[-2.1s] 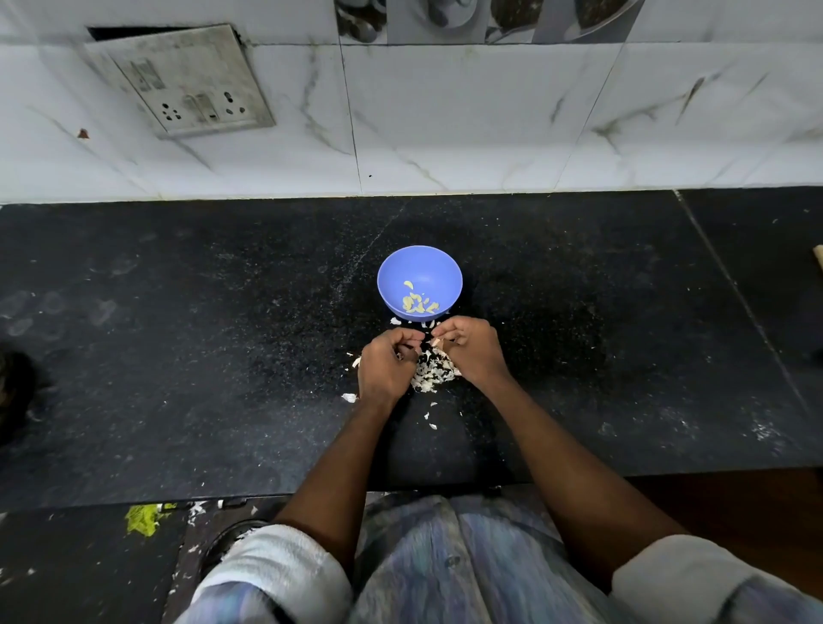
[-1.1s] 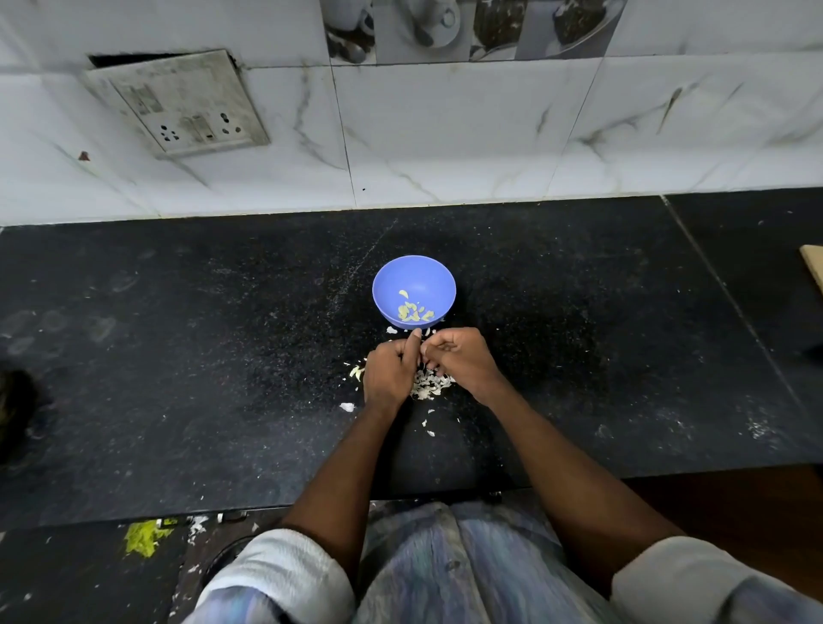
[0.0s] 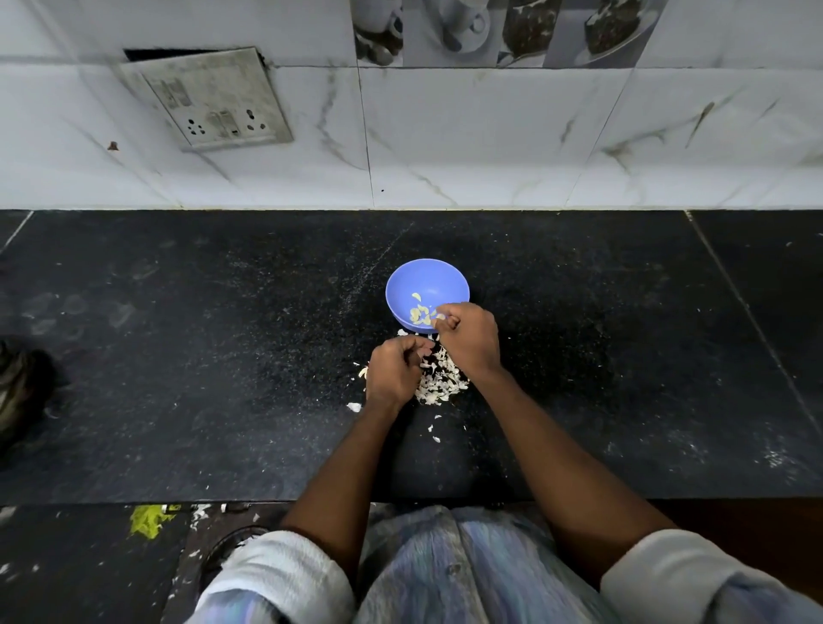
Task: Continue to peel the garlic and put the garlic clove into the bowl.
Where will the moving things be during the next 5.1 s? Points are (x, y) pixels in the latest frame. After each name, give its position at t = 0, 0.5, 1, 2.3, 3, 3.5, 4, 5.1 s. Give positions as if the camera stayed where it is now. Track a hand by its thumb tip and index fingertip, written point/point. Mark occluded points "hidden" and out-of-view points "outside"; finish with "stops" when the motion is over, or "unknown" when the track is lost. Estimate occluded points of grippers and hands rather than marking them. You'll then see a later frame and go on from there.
small garlic clove: hidden (366, 371) (365, 374) (383, 360) (416, 342) (425, 335) (431, 335) (430, 341)
left hand: (411, 357)/(430, 347) (348, 376)/(364, 351) (359, 382)/(364, 367) (374, 361)/(384, 355) (409, 339)/(413, 340) (415, 335)/(427, 338) (427, 339)/(426, 337) (422, 346)/(430, 345)
right hand: (437, 322)/(438, 311) (404, 377)/(391, 370) (400, 374)/(388, 374) (401, 373)/(388, 372) (420, 346)/(416, 349) (432, 338)/(430, 335) (434, 340)/(433, 336) (439, 346)/(435, 343)

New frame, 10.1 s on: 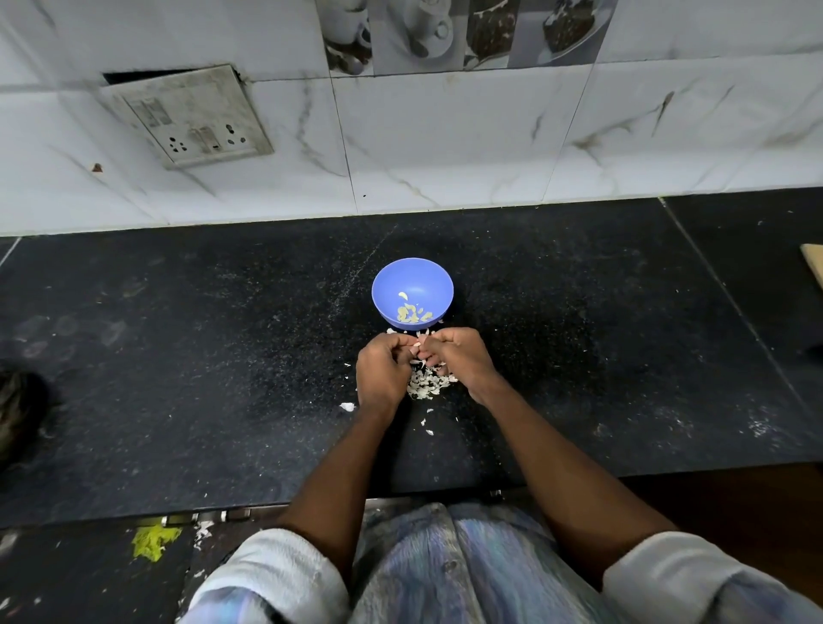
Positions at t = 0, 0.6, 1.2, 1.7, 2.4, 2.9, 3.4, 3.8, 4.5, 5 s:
small garlic clove: (417, 346) (418, 339) (420, 310) hidden hidden hidden hidden hidden hidden hidden
left hand: (410, 353)/(417, 347) (400, 340)/(404, 361) (361, 355)/(374, 335) (350, 364)/(355, 352) (365, 392)/(374, 380) (389, 369)/(393, 364) (398, 366)/(390, 351) (367, 343)/(378, 357) (380, 353)/(383, 356) (376, 348)/(389, 349)
right hand: (424, 342)/(421, 351) (421, 348)/(422, 340) (422, 309)/(425, 298) (387, 374)/(380, 368) (412, 360)/(401, 358) (429, 353)/(422, 351) (426, 350)/(417, 351) (412, 354)/(399, 351) (401, 355)/(401, 354) (399, 348)/(398, 347)

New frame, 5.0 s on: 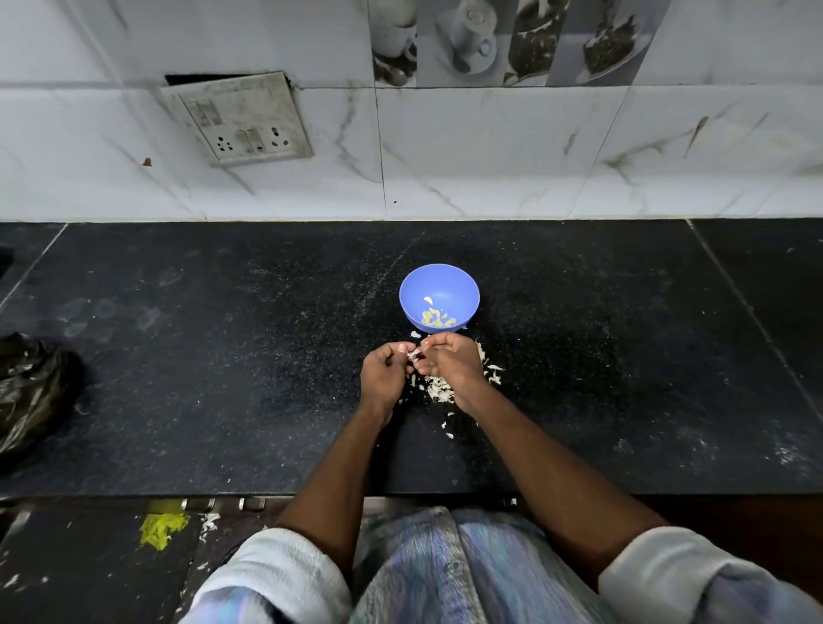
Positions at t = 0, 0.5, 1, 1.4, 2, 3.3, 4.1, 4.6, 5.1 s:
pinkish garlic clove: (414, 352) (420, 356) (416, 355) (421, 356) (426, 352) (440, 342) (447, 342) (450, 343) (451, 348)
left hand: (401, 349)/(414, 351) (400, 339)/(411, 349) (395, 343)/(410, 350) (402, 345)/(416, 352) (425, 355)/(422, 349) (427, 343)/(439, 335) (440, 340)/(441, 341) (437, 343)/(439, 342) (442, 343)/(445, 346)
right hand: (424, 350)/(423, 349) (437, 353)/(431, 349) (432, 353)/(428, 350) (430, 355)/(429, 350) (433, 353)/(432, 349) (442, 349)/(442, 347) (448, 347)/(444, 347) (447, 350)/(445, 348) (451, 363)/(446, 351)

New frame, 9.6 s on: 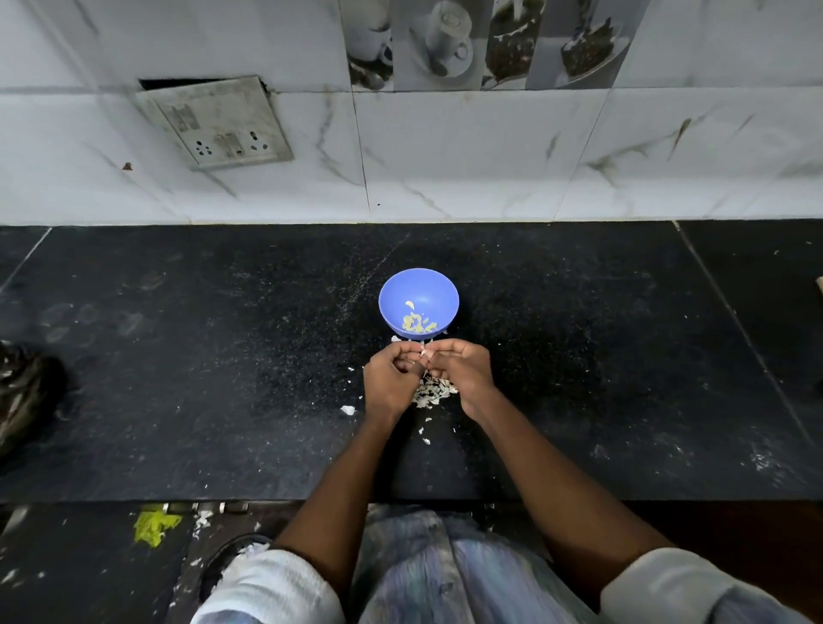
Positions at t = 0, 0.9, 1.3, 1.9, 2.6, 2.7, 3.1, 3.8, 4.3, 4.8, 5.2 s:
left hand: (420, 364)/(421, 352) (411, 364)/(420, 363) (411, 359)/(418, 357) (406, 352)/(410, 366) (418, 364)/(414, 347) (419, 361)/(410, 352) (408, 360)/(404, 354) (405, 354)/(400, 348) (412, 370)/(415, 359) (415, 353)/(411, 344) (429, 353)/(424, 351)

